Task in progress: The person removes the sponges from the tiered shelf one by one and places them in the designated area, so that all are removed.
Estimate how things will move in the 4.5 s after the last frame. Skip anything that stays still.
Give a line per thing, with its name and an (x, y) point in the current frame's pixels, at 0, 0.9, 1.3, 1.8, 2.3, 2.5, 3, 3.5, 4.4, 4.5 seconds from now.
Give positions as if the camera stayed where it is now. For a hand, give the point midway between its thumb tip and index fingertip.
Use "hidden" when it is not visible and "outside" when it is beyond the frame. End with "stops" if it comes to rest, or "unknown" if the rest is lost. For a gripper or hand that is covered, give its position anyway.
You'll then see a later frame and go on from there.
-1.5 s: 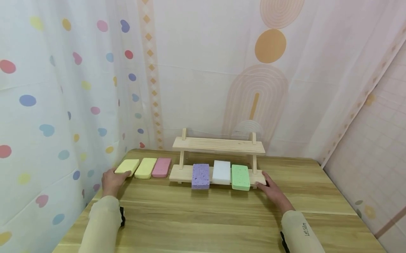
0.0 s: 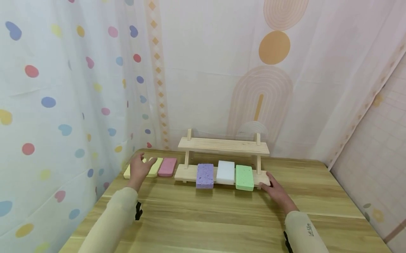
purple sponge: (205, 176) (205, 176) (205, 176) (205, 176) (205, 175) (205, 175) (205, 175) (202, 174) (187, 171) (184, 171)
left hand: (141, 155) (180, 161) (186, 167) (192, 175) (195, 180) (195, 180) (195, 181) (192, 179) (176, 176) (174, 176)

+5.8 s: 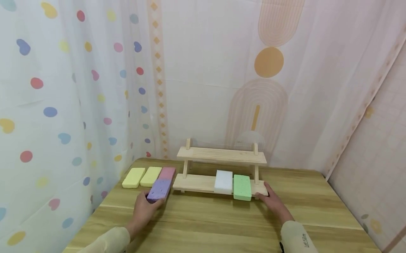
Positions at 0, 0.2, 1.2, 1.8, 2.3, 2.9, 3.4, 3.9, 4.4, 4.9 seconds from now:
white sponge: (223, 181) (223, 181) (223, 181) (223, 181) (223, 181) (223, 180) (224, 180) (223, 180) (216, 180) (186, 179)
left hand: (150, 195) (150, 197) (150, 185) (178, 175) (200, 173) (214, 181) (215, 182) (214, 183) (206, 184) (176, 182)

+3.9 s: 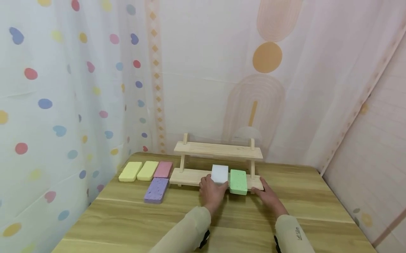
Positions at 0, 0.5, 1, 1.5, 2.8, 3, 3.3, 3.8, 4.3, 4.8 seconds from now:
white sponge: (219, 175) (213, 176) (183, 174) (154, 172) (137, 190) stops
left hand: (211, 178) (203, 179) (173, 177) (144, 175) (126, 193) (125, 191) (125, 187) (136, 178) (160, 170) (191, 169)

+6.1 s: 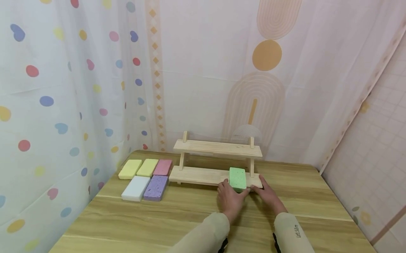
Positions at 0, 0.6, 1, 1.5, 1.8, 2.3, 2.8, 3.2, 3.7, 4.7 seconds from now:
green sponge: (238, 179) (237, 179) (232, 179) (218, 175) (212, 172) (192, 170) (172, 164) (153, 164) (130, 167) (112, 184)
left hand: (229, 183) (229, 184) (223, 183) (209, 179) (201, 176) (180, 173) (161, 167) (140, 167) (118, 171) (101, 186)

